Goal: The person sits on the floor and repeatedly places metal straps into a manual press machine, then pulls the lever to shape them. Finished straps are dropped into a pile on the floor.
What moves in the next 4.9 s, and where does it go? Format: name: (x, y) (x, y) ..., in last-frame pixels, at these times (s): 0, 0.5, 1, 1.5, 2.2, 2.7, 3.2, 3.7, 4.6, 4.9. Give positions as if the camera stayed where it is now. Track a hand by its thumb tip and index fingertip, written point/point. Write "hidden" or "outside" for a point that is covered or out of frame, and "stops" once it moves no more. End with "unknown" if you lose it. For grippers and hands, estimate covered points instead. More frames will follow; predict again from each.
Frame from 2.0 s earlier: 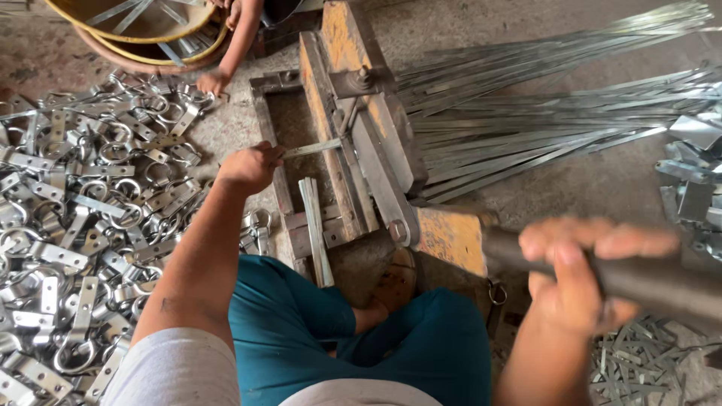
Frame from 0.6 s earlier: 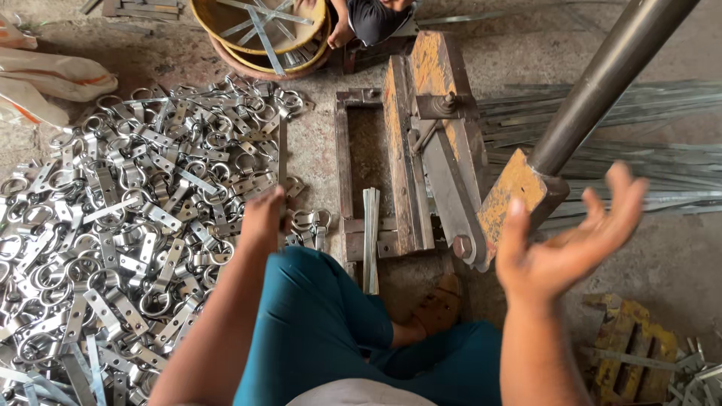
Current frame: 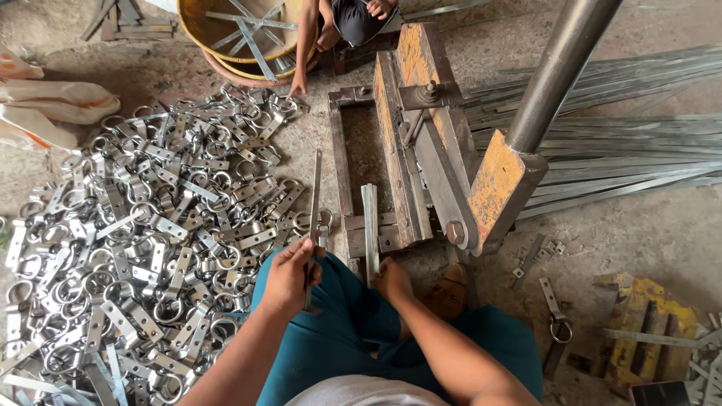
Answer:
steel press lever with yellow bracket: (547, 96) (547, 96) (547, 96) (547, 96) (547, 96) (554, 105) (614, 157) (626, 265) (563, 70) (550, 93)
dark metal gauge strip with bent end: (312, 229) (326, 238) (359, 244) (362, 247) (359, 184) (364, 157) (365, 156) (347, 179) (228, 93) (281, 212)
flat silver metal strap: hidden (377, 208) (356, 231) (365, 236) (375, 182) (378, 156) (379, 155) (364, 169) hidden hidden
left hand: (307, 241)/(320, 236) (321, 243)/(336, 237) (352, 255)/(367, 256) (362, 266)/(370, 249) (353, 189)/(355, 181) (358, 161)/(359, 155) (360, 161)/(362, 154) (343, 182)/(346, 180) (232, 95)/(244, 118) (273, 215)/(292, 213)
right hand: (370, 273)/(379, 267) (369, 281)/(376, 265) (369, 306)/(363, 275) (367, 310)/(362, 287) (538, 104)/(616, 48) (509, 108)/(532, 84) (549, 154)/(573, 145) (577, 232)/(600, 234) (517, 69)/(562, 49) (400, 245)/(402, 243)

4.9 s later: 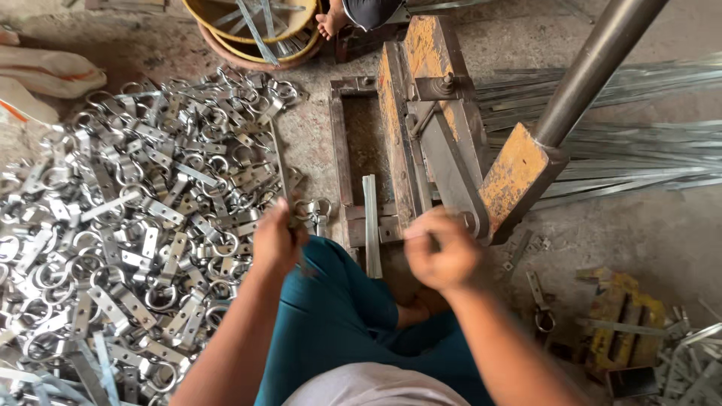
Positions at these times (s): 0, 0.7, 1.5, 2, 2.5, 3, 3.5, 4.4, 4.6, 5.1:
steel press lever with yellow bracket: (575, 92) (575, 92) (575, 92) (575, 92) (575, 92) (575, 92) (575, 92) (579, 95) (598, 107) (625, 262)
dark metal gauge strip with bent end: (287, 197) (312, 233) (327, 235) (344, 240) (359, 235) (366, 196) (363, 145) (368, 144) (369, 143) (363, 157)
flat silver metal strap: hidden hidden (359, 215) (341, 230) (358, 223) (383, 192) (378, 144) (383, 143) (384, 142) (379, 152)
left hand: (279, 200)/(297, 199) (308, 239)/(323, 232) (323, 237)/(340, 233) (337, 245)/(352, 234) (360, 249)/(370, 233) (357, 203)/(362, 194) (362, 151)/(362, 148) (367, 149)/(366, 144) (366, 147)/(367, 141) (361, 162)/(361, 158)
right hand: (420, 233)/(422, 231) (377, 268)/(384, 258) (375, 275)/(373, 267) (357, 296)/(356, 294) (364, 297)/(362, 292) (522, 248)/(524, 243) (541, 95)/(558, 66) (544, 100)/(563, 84) (554, 112)/(572, 105) (586, 233)/(610, 231)

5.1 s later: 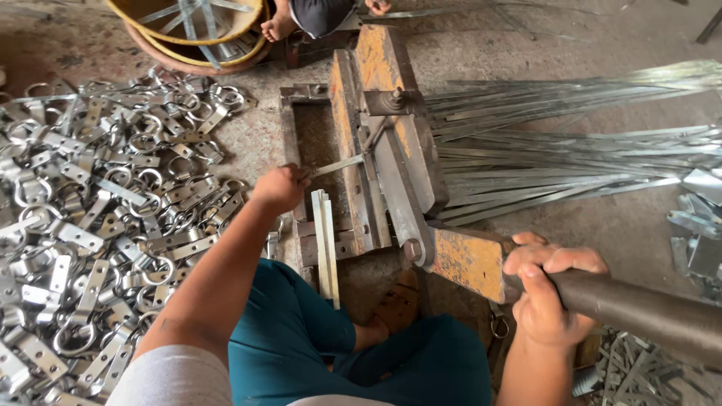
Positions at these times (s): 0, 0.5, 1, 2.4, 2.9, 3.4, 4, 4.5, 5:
steel press lever with yellow bracket: (570, 289) (550, 172) (528, 101) (518, 118) (518, 118) (518, 118) (518, 118) (516, 126) (567, 179)
dark metal gauge strip with bent end: (311, 174) (241, 91) (172, 72) (290, 259) (309, 263) (318, 249) (317, 191) (316, 162) (314, 159)
flat silver metal strap: (328, 168) (263, 76) (210, 9) hidden hidden hidden hidden hidden hidden
flat silver metal strap: hidden hidden hidden (320, 231) (311, 243) (320, 234) (334, 188) (331, 160) (330, 158)
left hand: (308, 179)/(309, 174) (246, 90)/(225, 92) (190, 53)/(190, 62) (279, 256)/(305, 249) (304, 268)/(324, 257) (314, 262)/(326, 263) (305, 196)/(315, 195) (315, 165)/(315, 162) (312, 163)/(314, 157)
right hand: (534, 264)/(555, 262) (507, 173)/(532, 165) (490, 98)/(539, 70) (325, 306)/(324, 306) (314, 320)/(314, 319) (314, 311)/(310, 307) (535, 218)/(542, 200) (497, 109)/(519, 83) (532, 170)/(550, 168)

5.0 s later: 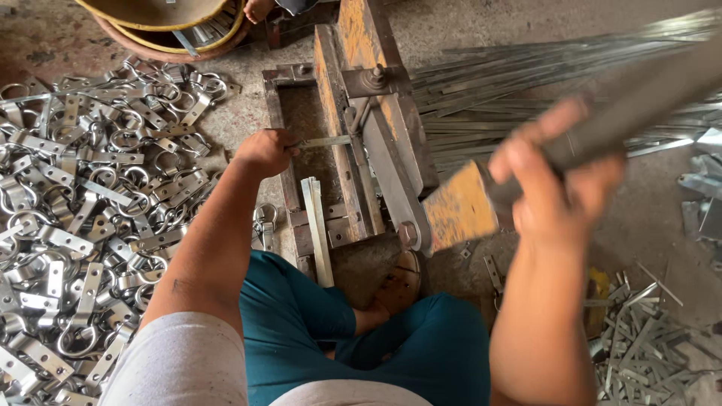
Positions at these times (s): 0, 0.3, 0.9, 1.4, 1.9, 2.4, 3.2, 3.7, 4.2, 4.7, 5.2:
steel press lever with yellow bracket: (558, 156) (560, 312) (537, 122) (505, 70) (497, 88) stops
dark metal gauge strip with bent end: (298, 144) (296, 159) (212, 126) (97, 83) (173, 234) (227, 222) (245, 229) (237, 235) (235, 238) (305, 254) (342, 235)
flat silver metal strap: (315, 142) (313, 153) (233, 90) (119, 1) hidden hidden hidden hidden hidden hidden hidden
flat silver metal strap: hidden hidden hidden hidden hidden hidden (318, 226) (318, 225) (328, 236) (335, 261) (357, 237)
left hand: (296, 149)/(299, 142) (292, 168)/(292, 159) (145, 3)/(139, 8) (107, 49)/(113, 55) (176, 250)/(166, 238) (229, 248)/(230, 230) (246, 249)/(254, 237) (239, 245)/(246, 233) (236, 244)/(243, 238) (318, 250)/(324, 251) (360, 239)/(361, 242)
right hand: (518, 149)/(537, 145) (548, 283)/(582, 279) (505, 118)/(518, 117) (475, 74)/(486, 70) (415, 244)/(440, 238) (316, 265)/(324, 263) (323, 266)/(334, 252) (328, 265)/(337, 246) (329, 264)/(331, 255) (349, 296)/(337, 283) (398, 284)/(395, 274)

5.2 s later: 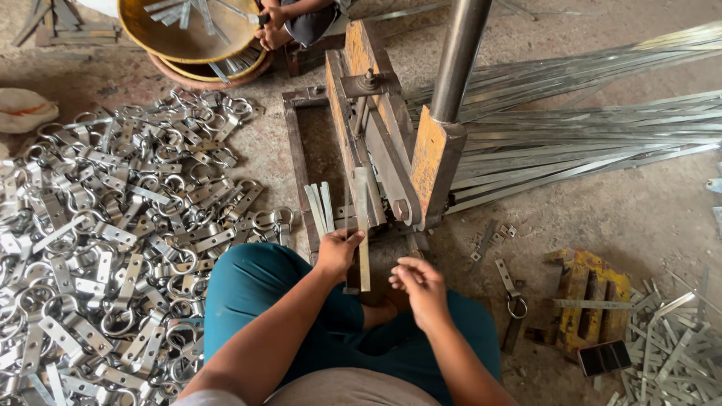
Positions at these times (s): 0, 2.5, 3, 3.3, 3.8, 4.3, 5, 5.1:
steel press lever with yellow bracket: (457, 68) hidden hidden hidden (526, 139) (540, 259) (540, 300) (534, 296)
dark metal gauge strip with bent end: (347, 226) (358, 186) (358, 186) (359, 185) (360, 183) stops
flat silver metal strap: (362, 228) (375, 204) stops
left hand: (365, 229)/(365, 232) (374, 195)/(372, 201) (374, 195)/(372, 200) (374, 193)/(371, 201) (374, 192)/(369, 198) (374, 194)/(370, 199) (376, 191)/(367, 194) (376, 190)/(366, 193)

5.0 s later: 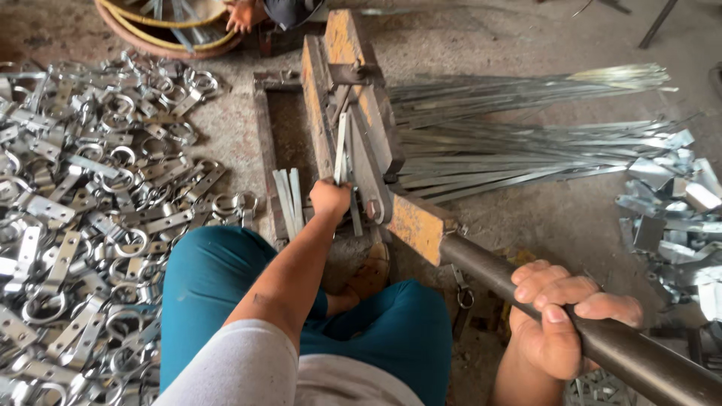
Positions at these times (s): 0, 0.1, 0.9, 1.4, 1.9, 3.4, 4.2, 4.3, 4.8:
steel press lever with yellow bracket: (508, 282) (501, 279) (500, 290) (492, 308) (505, 252) (452, 56) (451, 69) stops
dark metal gauge strip with bent end: (338, 171) (339, 173) (338, 174) (338, 175) (341, 200) (313, 252) (281, 244) (282, 244) (298, 258)
flat silver metal strap: (353, 192) (352, 193) (353, 195) (352, 193) (355, 209) (335, 176) (328, 228) (314, 247) (303, 250)
left hand: (350, 181)/(340, 184) (350, 181)/(339, 183) (350, 183)/(340, 185) (350, 183)/(339, 187) (355, 205)/(344, 217) (326, 253)/(328, 269) (284, 239)/(310, 240) (279, 236)/(311, 236) (290, 244)/(324, 246)
right hand: (564, 301)/(594, 298) (555, 303)/(591, 301) (547, 330)/(581, 324) (534, 357)/(565, 354) (556, 273)/(583, 257) outside (328, 241)/(325, 239) (317, 257)/(313, 255) (310, 266)/(305, 266)

